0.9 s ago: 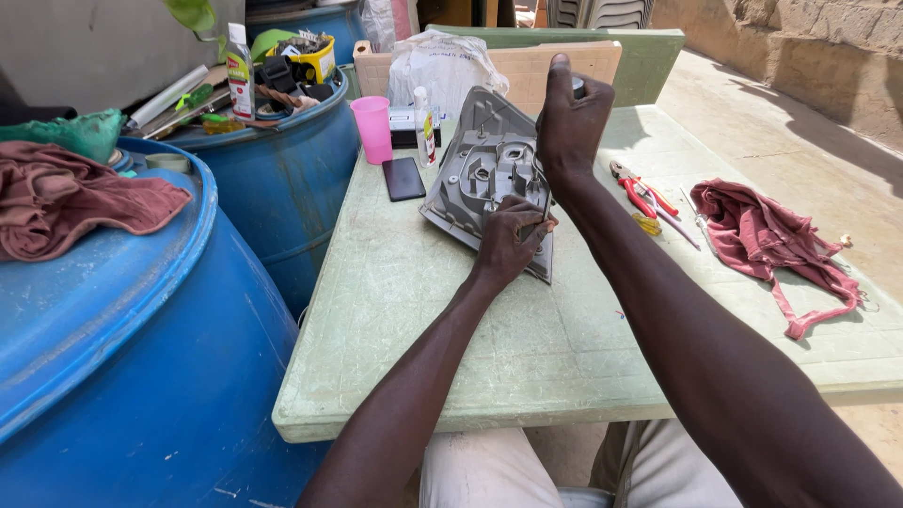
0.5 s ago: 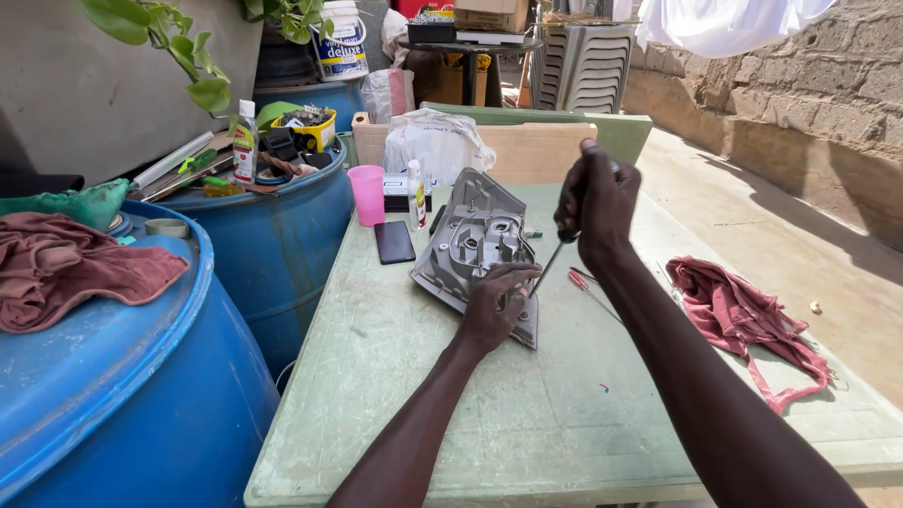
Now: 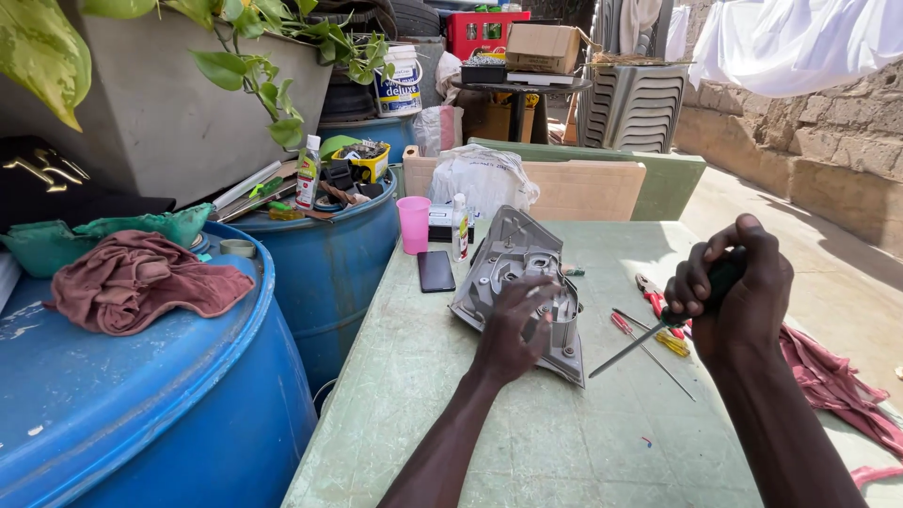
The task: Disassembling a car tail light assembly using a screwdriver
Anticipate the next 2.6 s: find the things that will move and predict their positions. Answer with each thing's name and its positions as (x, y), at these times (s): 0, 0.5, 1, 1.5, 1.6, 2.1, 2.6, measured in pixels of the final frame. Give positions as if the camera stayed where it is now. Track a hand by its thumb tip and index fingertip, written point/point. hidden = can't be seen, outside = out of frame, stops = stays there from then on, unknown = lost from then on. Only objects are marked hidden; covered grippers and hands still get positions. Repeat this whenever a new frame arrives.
gray car tail light assembly: (516, 286) (525, 290) (526, 295) (551, 335) (568, 354) (570, 364) (568, 368)
screwdriver with dark green handle: (669, 319) (656, 353) (657, 361) (686, 359) (701, 365) (681, 319) (602, 243)
left hand: (540, 311)/(553, 281) (470, 298)/(472, 316) (464, 299)/(449, 280) (479, 336)/(475, 321) (490, 358)/(486, 336) (486, 304)/(463, 290) (447, 282)/(476, 290)
right hand: (736, 222)/(715, 260) (707, 260)/(691, 297) (706, 272)/(691, 308) (752, 270)/(730, 309) (770, 264)/(739, 305) (782, 202)/(732, 245) (668, 161)/(641, 172)

